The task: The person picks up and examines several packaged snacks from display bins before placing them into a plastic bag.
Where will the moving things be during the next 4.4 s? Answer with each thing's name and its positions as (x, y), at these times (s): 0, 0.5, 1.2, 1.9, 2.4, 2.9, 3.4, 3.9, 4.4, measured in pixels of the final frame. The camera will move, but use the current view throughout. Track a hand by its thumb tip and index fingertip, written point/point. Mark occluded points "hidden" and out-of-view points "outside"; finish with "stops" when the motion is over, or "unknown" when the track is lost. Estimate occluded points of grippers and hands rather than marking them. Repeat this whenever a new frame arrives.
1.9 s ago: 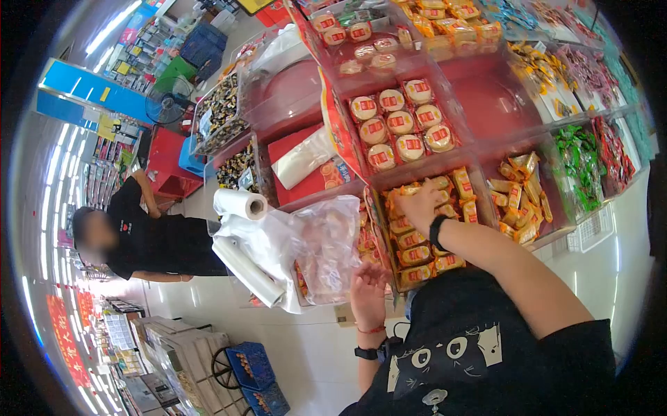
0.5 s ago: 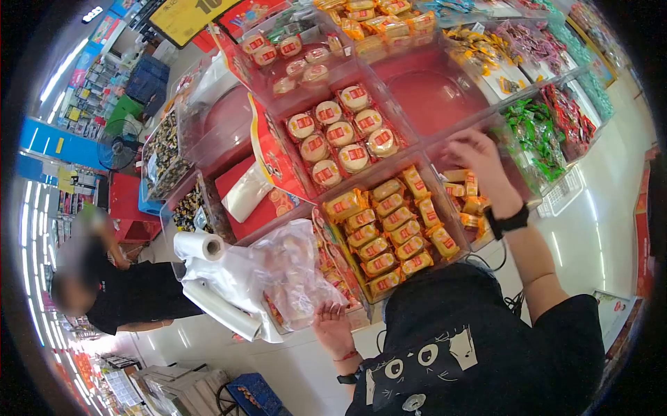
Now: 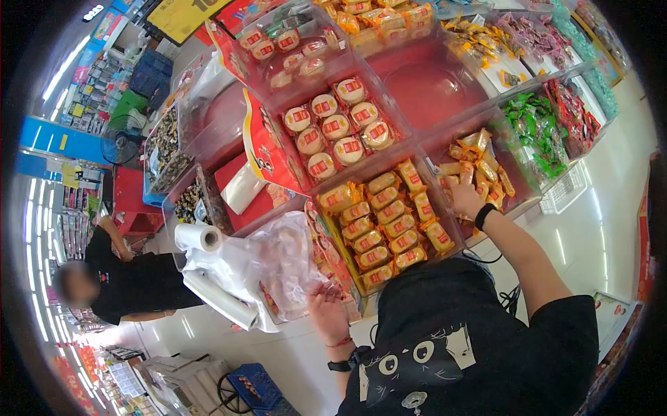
bunch of orange-wrapped snack packs: hidden (451, 180) (489, 160) (429, 218) (430, 231) (428, 268) (429, 280) (418, 246) (404, 257)
orange-wrapped snack pack: hidden hidden hidden (344, 225) (372, 233) (391, 255) (369, 257) (387, 273) (382, 276)
left hand: (317, 298)/(318, 285) (315, 305)/(313, 294) (318, 280)/(317, 267) (359, 230)/(362, 216) (376, 251)/(378, 233) (386, 262)/(382, 235) (351, 253)/(367, 228) (392, 266)/(399, 238) (386, 264)/(394, 240)
right hand: (448, 205)/(449, 177) (455, 194)/(454, 169) (484, 163)/(489, 149) (429, 222)/(427, 189) (434, 233)/(428, 199) (426, 279)/(422, 262) (422, 279)/(422, 263) (409, 248)/(404, 235) (416, 255)/(403, 233)

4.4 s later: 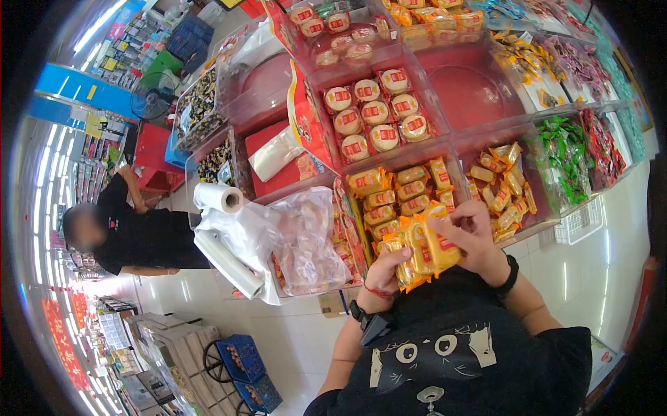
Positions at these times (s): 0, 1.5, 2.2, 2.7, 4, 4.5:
bunch of orange-wrapped snack packs: (429, 244) (403, 178) (403, 173) stops
orange-wrapped snack pack: (401, 262) (368, 267) (367, 270) (367, 262) (364, 268) (416, 235)
bunch of orange-wrapped snack packs: hidden hidden hidden hidden (488, 172) (457, 202)
left hand: (409, 250)/(418, 229) (365, 256)/(361, 246) (363, 261)/(360, 250) (365, 259)/(359, 246) (361, 268)/(352, 252) (414, 232)/(408, 212)
right hand: (440, 246)/(434, 220) (418, 184)/(400, 163) (411, 174)/(391, 160) (451, 182)/(447, 141) (490, 183)/(493, 163) (453, 205)/(468, 179)

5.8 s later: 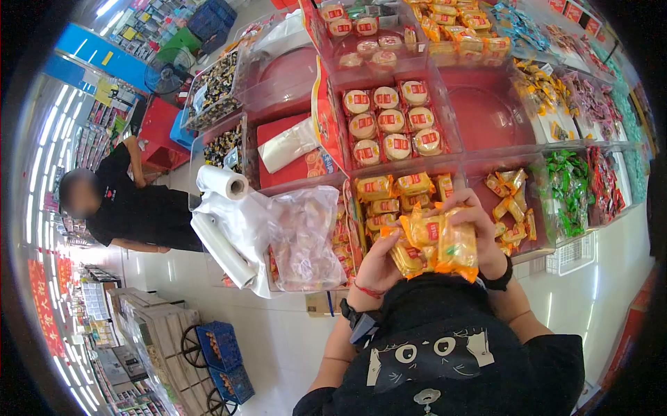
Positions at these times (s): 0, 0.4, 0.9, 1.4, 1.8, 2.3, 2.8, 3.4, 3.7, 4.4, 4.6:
bunch of orange-wrapped snack packs: (443, 241) (425, 251) (407, 245) (402, 242) (392, 239) (394, 232) (381, 213) (372, 211) stops
left hand: (399, 231)/(413, 218) (408, 236)/(419, 218) (394, 244)/(392, 215) (392, 239)/(388, 216) (386, 240)/(378, 218) (371, 233)/(374, 218) (378, 225)/(378, 216) (376, 228)/(380, 219) (376, 226)/(381, 218) (385, 229)/(388, 225) (385, 232)/(385, 225)
right hand: (441, 254)/(449, 222) (424, 266)/(434, 240) (417, 261)/(427, 227) (416, 258)/(425, 231) (392, 263)/(400, 234) (394, 249)/(402, 223) (396, 225)/(391, 204) (388, 214)/(380, 199) (388, 215)/(378, 199) (396, 213)/(399, 192) (400, 214)/(404, 199)

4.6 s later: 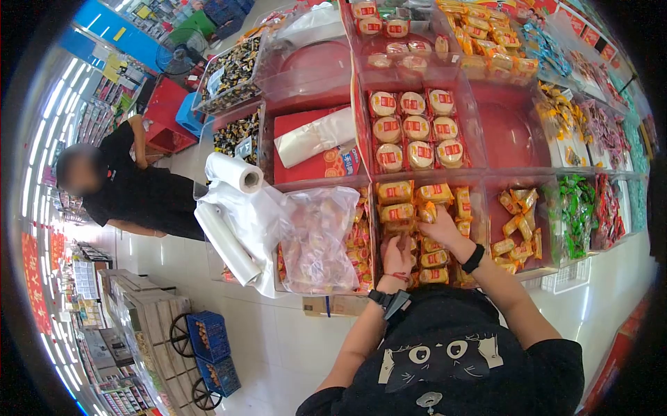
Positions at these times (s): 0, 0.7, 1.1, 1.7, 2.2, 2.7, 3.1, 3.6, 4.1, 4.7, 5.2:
orange-wrapped snack pack: hidden hidden hidden (399, 233) (402, 250) (402, 262) (401, 265) (401, 266) (402, 262) (406, 233) (408, 237)
left hand: (401, 239)/(401, 233) (399, 232)/(384, 225) (396, 224)/(390, 225) (402, 229)/(405, 227) (410, 248)/(412, 241) (407, 261)/(412, 256) (406, 263)/(408, 257) (405, 263)/(408, 257) (404, 262)/(406, 255) (405, 239)/(405, 233) (395, 246)/(396, 240)
right hand: (419, 223)/(424, 208) (415, 225)/(417, 217) (416, 238)/(418, 224) (422, 235)/(421, 220) (411, 229)/(408, 210) (409, 245)/(409, 228) (408, 226)/(401, 213) (406, 221)/(398, 205) (412, 223)/(402, 206) (413, 249)/(414, 224) (407, 223)/(403, 203)

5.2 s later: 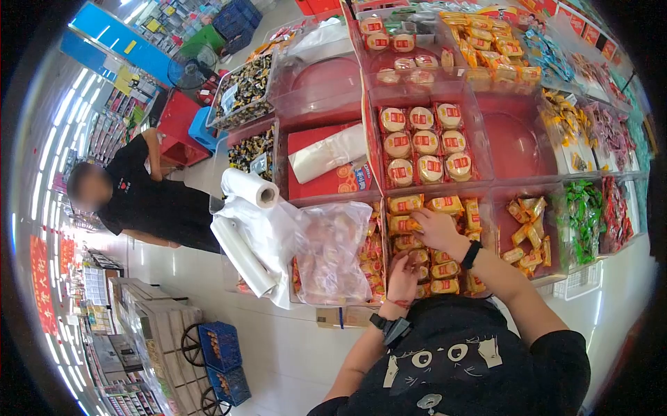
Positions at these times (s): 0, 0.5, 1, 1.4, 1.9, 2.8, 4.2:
orange-wrapped snack pack: (419, 249) (421, 253) (416, 274) (384, 286) (397, 290) (457, 271) (432, 266)
bunch of orange-wrapped snack packs: hidden hidden hidden (525, 231) (498, 243) (477, 271) (455, 260)
left hand: (407, 258)/(408, 252) (408, 258)/(417, 251) (417, 275)/(423, 267) (384, 287)/(390, 274) (396, 291)/(399, 276) (460, 284)/(460, 258) (444, 270)/(441, 254)
right hand: (418, 235)/(414, 216) (416, 255)/(423, 236) (520, 233)/(525, 226) (516, 255)/(520, 240) (493, 260)/(498, 249) (479, 284)/(494, 257) (475, 258)/(465, 251)

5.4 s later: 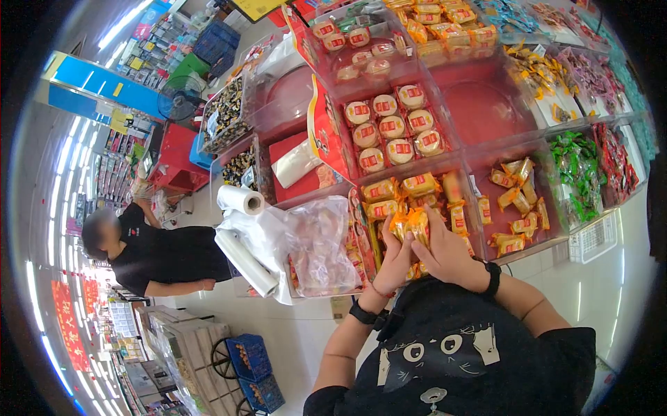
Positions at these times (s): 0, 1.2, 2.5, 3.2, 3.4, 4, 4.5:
bunch of orange-wrapped snack packs: (410, 226) (410, 206) (412, 201) (412, 198) (412, 199) (421, 198) (421, 198)
left hand: (408, 232)/(392, 213) (373, 280)/(385, 262) (359, 274)/(371, 263) (350, 270)/(371, 268) (352, 269)/(372, 267) (351, 275)/(368, 281) (358, 278)/(375, 281)
right hand: (416, 243)/(432, 207) (427, 211)/(420, 202) (430, 203)/(420, 193) (425, 204)/(412, 190) (427, 207)/(413, 190) (497, 199)/(500, 174) (478, 212)/(493, 193)

